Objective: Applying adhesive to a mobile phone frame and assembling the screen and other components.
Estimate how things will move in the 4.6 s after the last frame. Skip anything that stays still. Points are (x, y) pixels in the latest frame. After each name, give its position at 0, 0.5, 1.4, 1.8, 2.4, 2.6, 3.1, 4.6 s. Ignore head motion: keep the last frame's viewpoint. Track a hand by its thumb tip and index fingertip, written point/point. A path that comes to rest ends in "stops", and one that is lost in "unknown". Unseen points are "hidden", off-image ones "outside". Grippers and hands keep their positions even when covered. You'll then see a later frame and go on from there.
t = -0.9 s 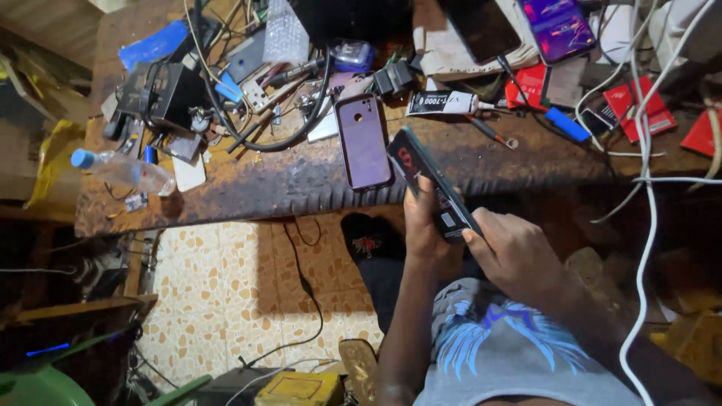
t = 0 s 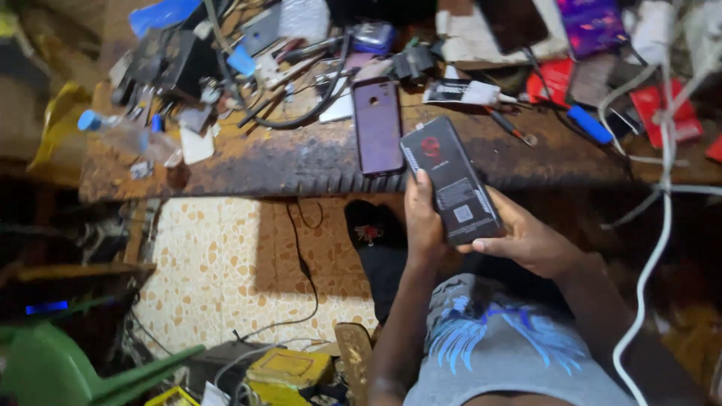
phone with black printed screen film: (450, 180) (445, 177) (449, 167) (447, 184) (449, 186) (448, 184) (465, 191) (456, 203)
left hand: (418, 170)/(430, 157) (418, 175)/(423, 156) (432, 163)/(427, 149) (434, 166)/(449, 160) (444, 158)/(453, 162) (448, 162)/(453, 159) (418, 178)/(471, 157) (402, 178)/(467, 147)
right hand: (470, 243)/(459, 184) (470, 241)/(467, 208) (483, 215)/(474, 201) (502, 203)/(492, 211) (486, 224)/(485, 214) (485, 223)/(488, 214) (511, 213)/(501, 187) (522, 219)/(497, 214)

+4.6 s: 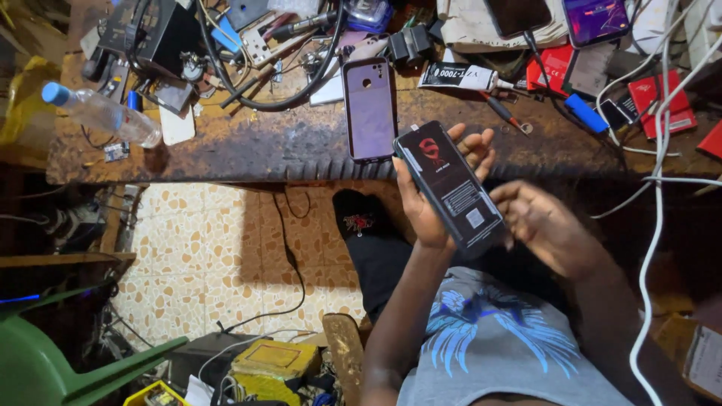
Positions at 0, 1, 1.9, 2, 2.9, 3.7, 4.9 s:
phone with black printed screen film: (449, 187) (444, 160) (408, 150) (396, 138) (381, 121) (379, 128) (425, 160)
left hand: (393, 162)/(462, 129) (404, 173)/(410, 148) (346, 148)/(356, 137) (341, 130)/(331, 122) (345, 118)/(339, 104) (348, 141)/(341, 130) (431, 176)/(410, 145)
right hand: (516, 204)/(489, 200) (486, 190)/(467, 175) (443, 180)/(434, 167) (426, 165)/(420, 153) (417, 145)/(414, 118) (418, 159)/(413, 120) (457, 202)/(460, 139)

